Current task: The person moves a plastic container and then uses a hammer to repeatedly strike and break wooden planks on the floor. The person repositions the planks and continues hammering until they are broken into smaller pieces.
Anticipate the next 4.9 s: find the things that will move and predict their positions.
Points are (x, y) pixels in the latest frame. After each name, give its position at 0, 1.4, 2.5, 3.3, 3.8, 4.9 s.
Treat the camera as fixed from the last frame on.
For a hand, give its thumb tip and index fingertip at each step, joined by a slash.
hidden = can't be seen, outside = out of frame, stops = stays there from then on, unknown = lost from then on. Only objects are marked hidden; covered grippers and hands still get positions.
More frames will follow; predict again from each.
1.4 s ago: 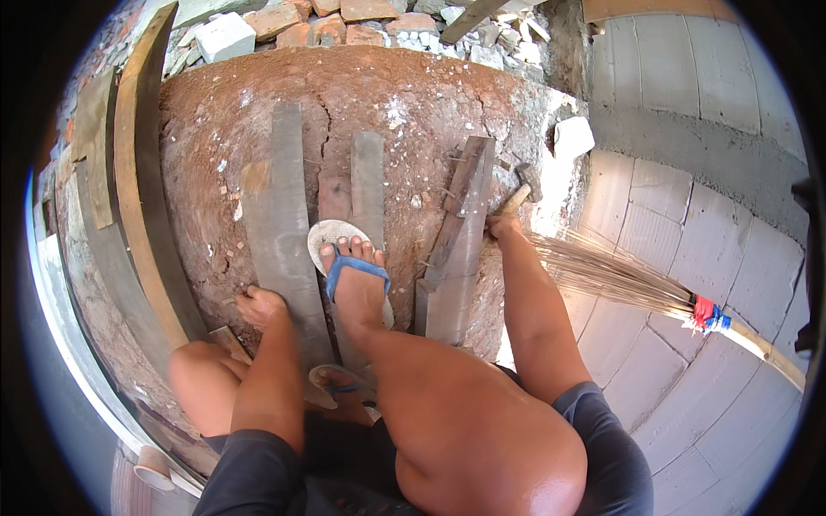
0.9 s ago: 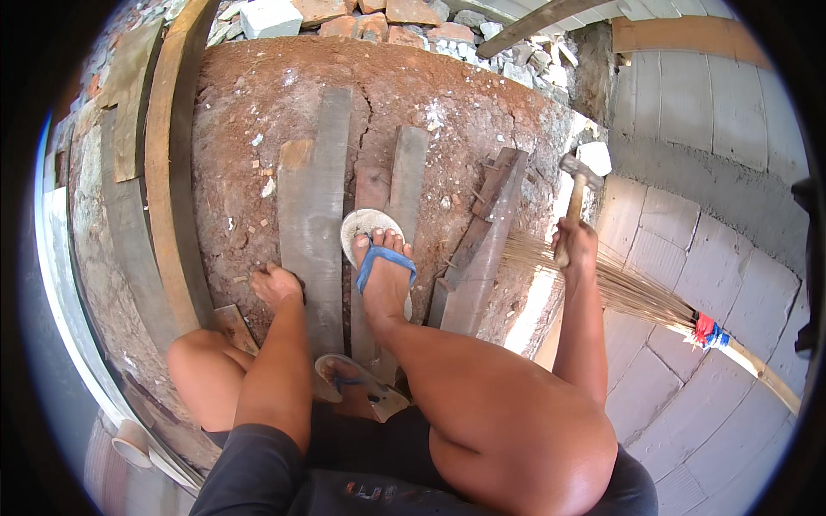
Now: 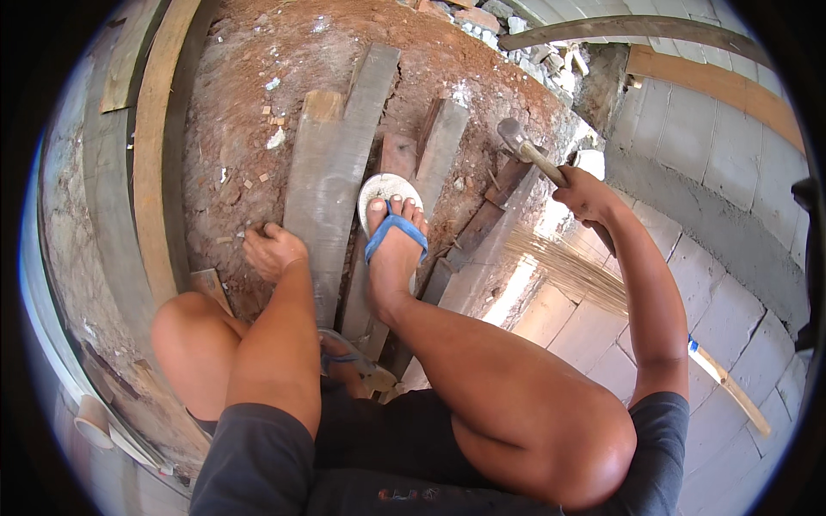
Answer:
hammer with wooden handle: (539, 161) (536, 157) (511, 132) (529, 155) (518, 156) (508, 147)
right hand: (557, 192)/(559, 186) (555, 194)/(554, 185) (538, 173)/(559, 169) (555, 176)/(572, 172) (548, 174)/(568, 171) (526, 162)/(543, 160)

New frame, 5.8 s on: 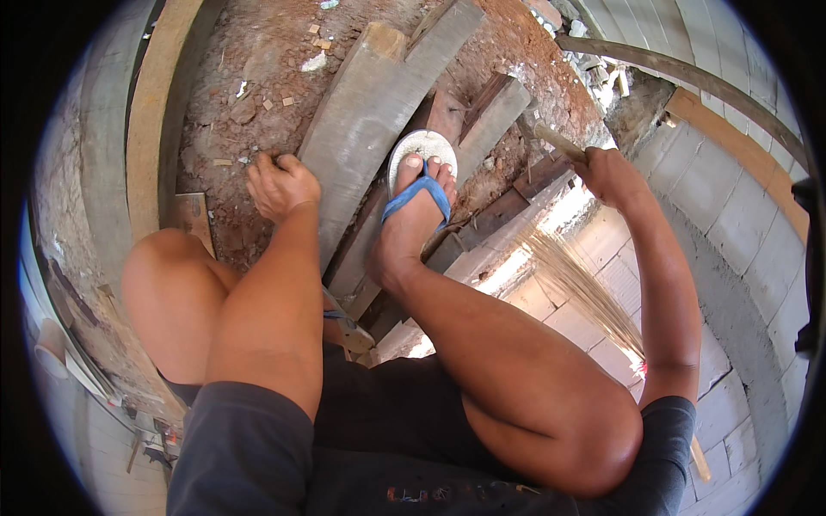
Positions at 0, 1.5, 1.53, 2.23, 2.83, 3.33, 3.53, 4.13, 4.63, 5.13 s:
hammer with wooden handle: (552, 139) (597, 122) (597, 119) (573, 145) (577, 138) (576, 141) (582, 145) (572, 157) (560, 154) (560, 153)
right hand: (578, 164)/(590, 166) (601, 157)/(614, 168) (602, 155)/(614, 165) (589, 184)/(603, 187) (591, 178)/(602, 183) (590, 180)/(601, 183) (596, 180)/(610, 185) (594, 189)/(606, 192) (581, 186)/(597, 187) (579, 182)/(595, 183)

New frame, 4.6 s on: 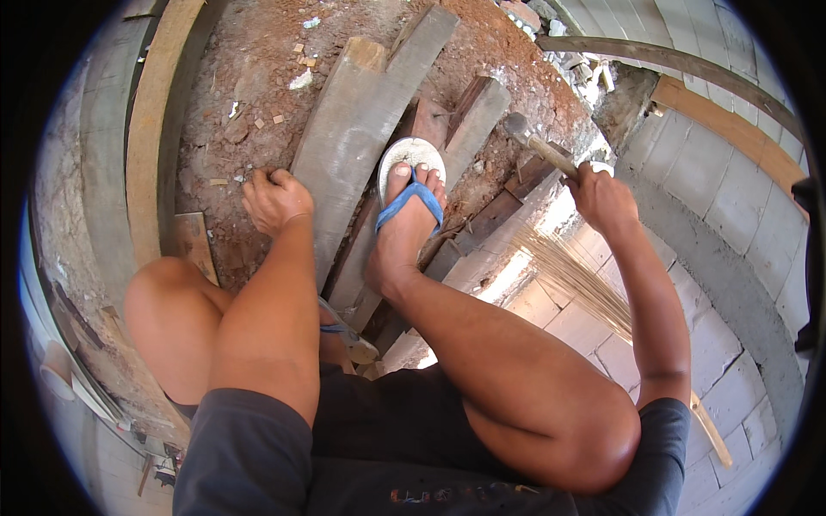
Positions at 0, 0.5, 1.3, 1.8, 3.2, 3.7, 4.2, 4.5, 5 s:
hammer with wooden handle: (547, 151) (547, 150) (550, 148) (580, 187) (585, 135) (567, 103) (524, 92) (523, 99) (546, 117)
right hand: (571, 180)/(587, 180) (569, 176)/(585, 176) (568, 176)/(584, 179) (576, 210)/(578, 228) (581, 176)/(592, 183) (579, 147)/(589, 158) (546, 122)/(561, 136) (547, 118)/(564, 130) (568, 156)/(579, 155)

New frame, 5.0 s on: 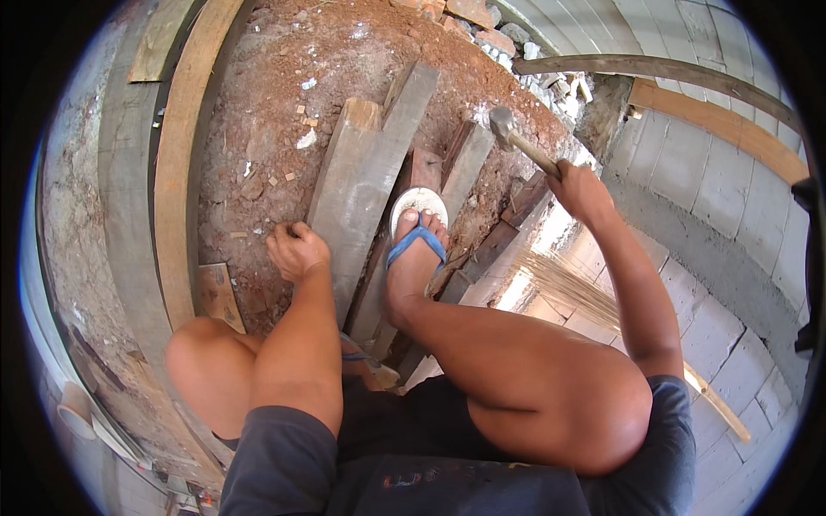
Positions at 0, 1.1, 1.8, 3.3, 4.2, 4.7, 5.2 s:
hammer with wooden handle: (528, 148) (542, 222) (541, 141) (539, 164) (549, 121) (547, 114) (545, 108)
right hand: (551, 181)/(561, 179) (532, 253)/(535, 246) (561, 177)/(571, 175) (561, 187)/(574, 192) (565, 157)/(577, 161) (558, 151)/(573, 156) (561, 151)/(574, 154)

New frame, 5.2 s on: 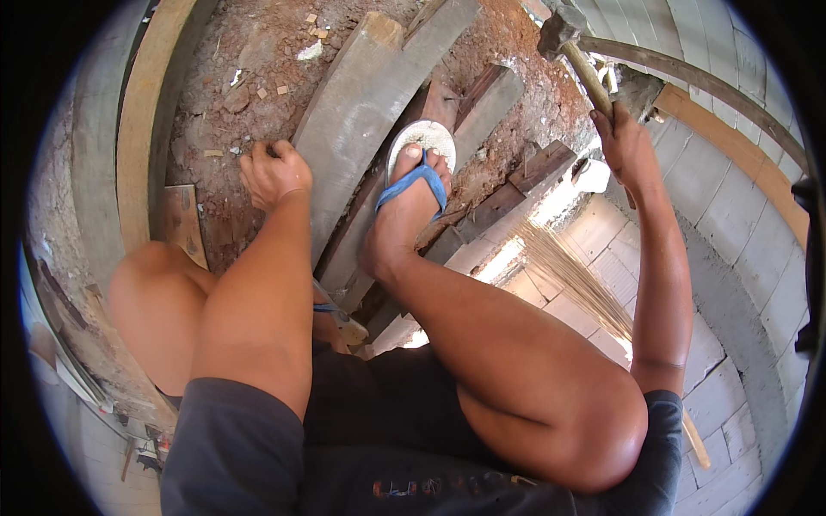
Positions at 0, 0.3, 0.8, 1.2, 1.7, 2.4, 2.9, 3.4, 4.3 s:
hammer with wooden handle: (585, 75) (565, 142) (576, 150) (576, 107) (562, 156) (575, 140) (559, 138) (551, 139) (558, 144)
right hand: (594, 122)/(605, 130) (581, 166)/(597, 171) (595, 176)/(608, 179) (592, 151)/(605, 156) (581, 183)/(593, 185) (585, 172)/(592, 186) (577, 171)/(589, 177) (572, 170)/(584, 178) (574, 179)/(583, 187)

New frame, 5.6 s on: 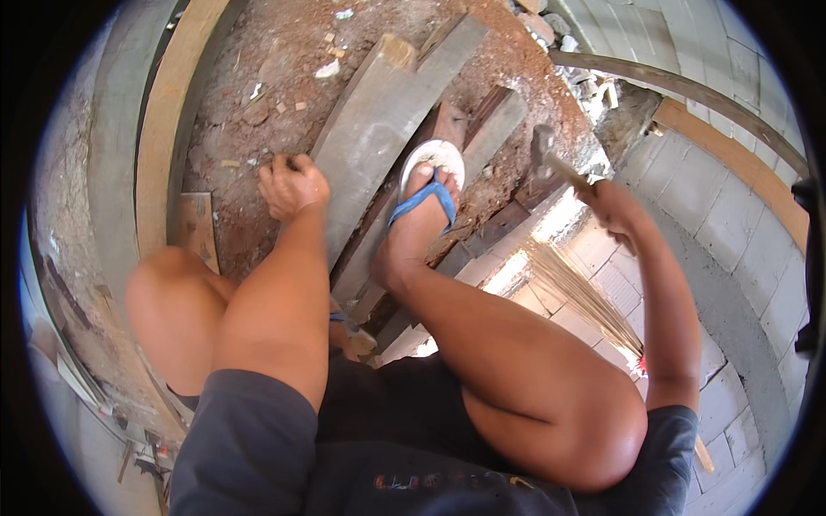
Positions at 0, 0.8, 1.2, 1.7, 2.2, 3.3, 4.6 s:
hammer with wooden handle: (564, 169) (562, 146) (555, 160) (547, 179) (587, 107) (567, 140) (486, 198)
left hand: (298, 158)/(287, 159) (298, 158)/(288, 158) (297, 157)/(284, 158) (295, 157)/(281, 156) (293, 157)/(279, 155) (297, 160)/(286, 158) (276, 153)/(263, 153)
right hand: (582, 189)/(595, 207) (567, 187)/(579, 200) (571, 185)/(585, 201) (562, 192)/(578, 211) (597, 135)/(603, 161) (586, 167)/(595, 185) (469, 243)/(479, 235)

